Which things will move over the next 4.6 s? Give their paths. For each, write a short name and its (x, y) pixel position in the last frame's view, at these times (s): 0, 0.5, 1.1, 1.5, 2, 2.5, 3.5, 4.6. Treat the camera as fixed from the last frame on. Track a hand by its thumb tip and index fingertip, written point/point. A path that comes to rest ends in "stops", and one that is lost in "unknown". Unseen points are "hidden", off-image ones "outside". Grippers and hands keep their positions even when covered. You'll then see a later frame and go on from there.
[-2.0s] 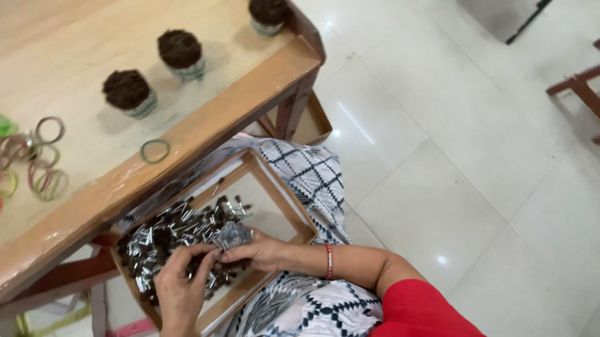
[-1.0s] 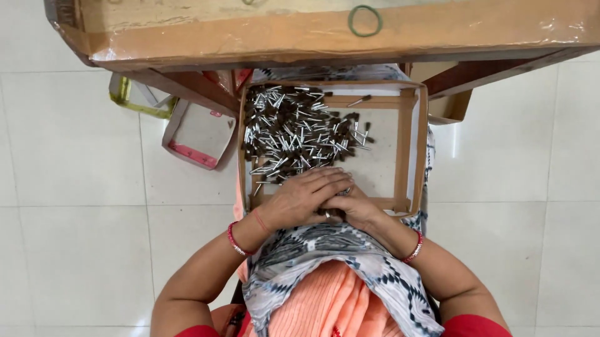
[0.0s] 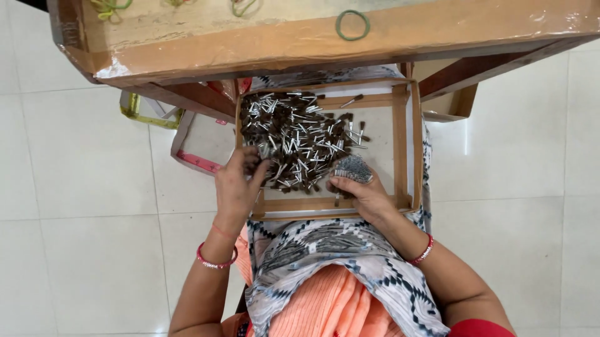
thick bundle of small brush heads: (351, 171) (343, 169) (341, 172) (338, 173) (341, 171) (344, 177) (340, 181) (336, 175)
left hand: (265, 162)/(254, 152) (318, 189)/(312, 161) (316, 178)/(321, 164) (303, 171)/(308, 162) (302, 173)/(311, 166) (334, 206)/(342, 162) (338, 209)/(346, 161) (255, 143)/(254, 134)
right hand: (335, 180)/(336, 166) (327, 179)/(328, 165) (327, 183)/(326, 169) (325, 187)/(325, 169) (327, 182)/(327, 164) (327, 183)/(326, 166) (322, 193)/(319, 171) (324, 186)/(323, 173)

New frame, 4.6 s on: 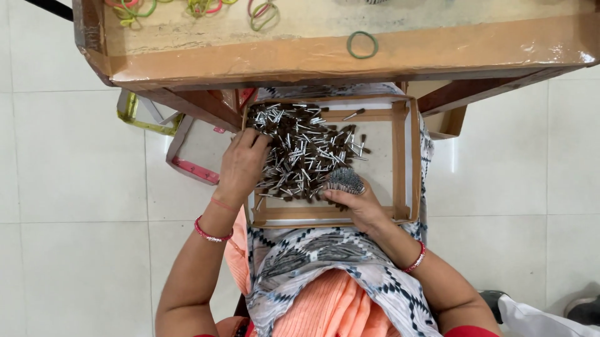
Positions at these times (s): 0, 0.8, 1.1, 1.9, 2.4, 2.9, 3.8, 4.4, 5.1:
thick bundle of small brush heads: (343, 183) (340, 175) (343, 175) (352, 172) (350, 170) (358, 158) (355, 172) (353, 179) (365, 159)
left hand: (267, 147)/(266, 139) (279, 135)/(286, 125) (296, 159)/(299, 151) (336, 178)/(348, 161) (334, 168)/(335, 160) (348, 192)/(336, 180) (345, 205)/(354, 151) (350, 203)/(367, 164) (352, 196)/(344, 165)
right hand: (331, 192)/(331, 180) (327, 186)/(328, 175) (331, 182)/(330, 172) (337, 182)/(338, 167) (335, 179)/(337, 165) (350, 162)/(345, 157) (338, 182)/(338, 162) (333, 188)/(331, 167) (362, 165)/(355, 156)

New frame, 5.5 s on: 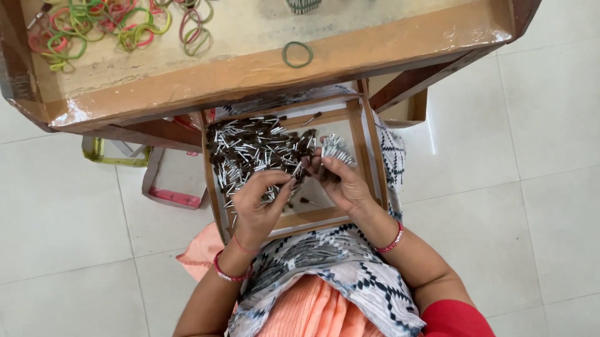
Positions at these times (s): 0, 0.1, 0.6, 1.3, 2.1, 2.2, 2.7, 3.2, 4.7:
thick bundle of small brush heads: (333, 154) (324, 159) (311, 184) (318, 184) (313, 173) (312, 171) (345, 145) (324, 170) (314, 172)
dark brown rubber band: hidden hidden hidden outside outside outside (250, 84) (284, 178) hidden
left hand: (295, 181)/(290, 176) (297, 181)/(294, 176) (303, 201)/(315, 164) (310, 211)/(321, 174) (312, 214)/(328, 179) (308, 174)/(319, 135) (273, 61)/(275, 40) (266, 177)/(270, 175) (332, 201)/(313, 144)
right hand: (328, 161)/(319, 152) (319, 167)/(313, 150) (297, 196)/(293, 174) (299, 197)/(294, 175) (303, 192)/(300, 170) (302, 189)/(299, 168) (320, 160)/(327, 136) (305, 191)/(303, 165) (300, 183)/(313, 152)

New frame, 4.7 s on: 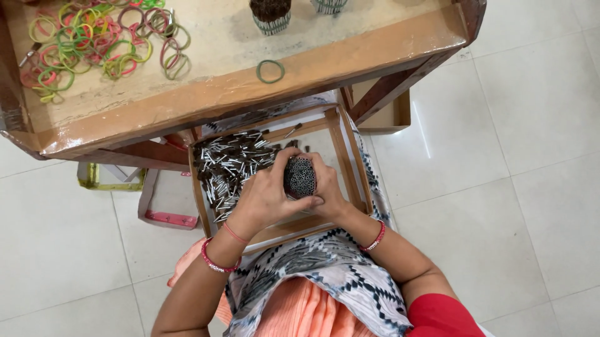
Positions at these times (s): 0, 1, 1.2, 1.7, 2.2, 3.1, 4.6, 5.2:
thick bundle of small brush heads: (300, 177) (315, 161) (309, 165) (303, 179) (295, 174) (242, 14) (237, 25) (239, 25)
left hand: (318, 203)/(297, 151) (286, 172)/(287, 155) (287, 184)/(294, 151) (300, 202)/(310, 163) (299, 201)/(305, 169) (226, 15)/(232, 12) (261, 45)/(253, 2) (255, 37)/outside
right hand: (289, 189)/(298, 159) (299, 180)/(303, 155) (294, 185)/(298, 157) (291, 194)/(289, 163) (287, 190)/(282, 162) (244, 56)/(241, 18) (298, 45)/(301, 29) (294, 65)/(283, 54)

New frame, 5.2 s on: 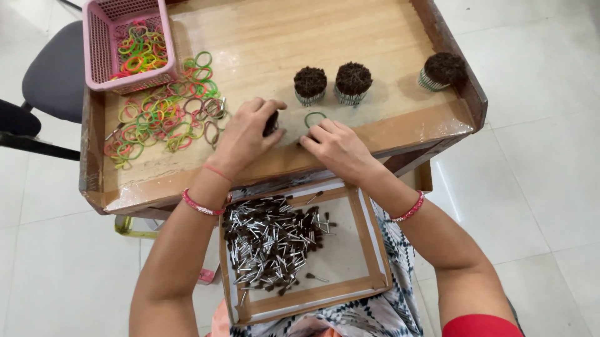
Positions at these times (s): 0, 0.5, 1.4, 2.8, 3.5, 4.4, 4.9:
left hand: (283, 130)/(279, 103) (280, 119)/(277, 86) (273, 114)/(277, 114) (281, 123)/(278, 91) (289, 119)/(282, 97) (277, 120)/(277, 100) (279, 124)/(278, 97)
right hand: (314, 149)/(305, 141) (312, 137)/(311, 131) (287, 131)/(289, 126) (311, 123)/(311, 118) (310, 123)/(310, 114) (341, 116)/(343, 107) (322, 130)/(324, 118)

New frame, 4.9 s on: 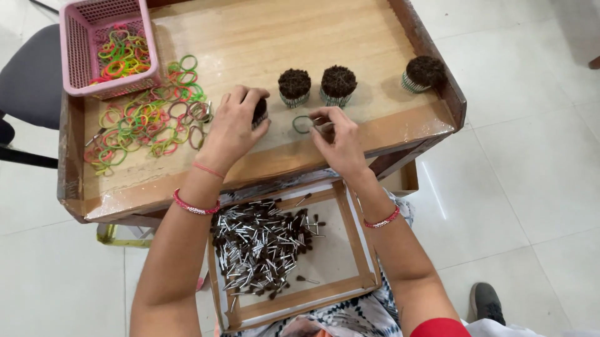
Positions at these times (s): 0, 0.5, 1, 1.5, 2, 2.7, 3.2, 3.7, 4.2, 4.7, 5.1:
thick bundle of small brush heads: (259, 111) (267, 101) (288, 90) (288, 90) (288, 90) (288, 90) (288, 90) (288, 90) (288, 90) (288, 90) hidden
shallow cardboard tray: (292, 254) (292, 254) (292, 254) (302, 232) (287, 216) (294, 228) stops
dark green rubber band: (303, 124) (293, 125) (320, 169) hidden hidden hidden hidden hidden hidden hidden hidden
left hand: (268, 122)/(267, 95) (275, 123)/(254, 72) (315, 177)/(317, 158) (216, 162)/(211, 144) (220, 245)/(209, 224) (241, 204)/(241, 195) (260, 202)/(253, 194) (274, 229)/(274, 221) (263, 200)/(262, 192) (267, 200)/(268, 193) (286, 253)/(296, 237)
right hand: (310, 128)/(313, 115) (305, 132)/(304, 122) (329, 175)/(325, 166) (338, 199)/(343, 181) (363, 202)/(363, 178) (351, 213)/(354, 190) (295, 249)/(291, 240) (298, 227)/(284, 233) (303, 231)/(293, 231) (305, 228)/(292, 235) (301, 227)/(293, 223)

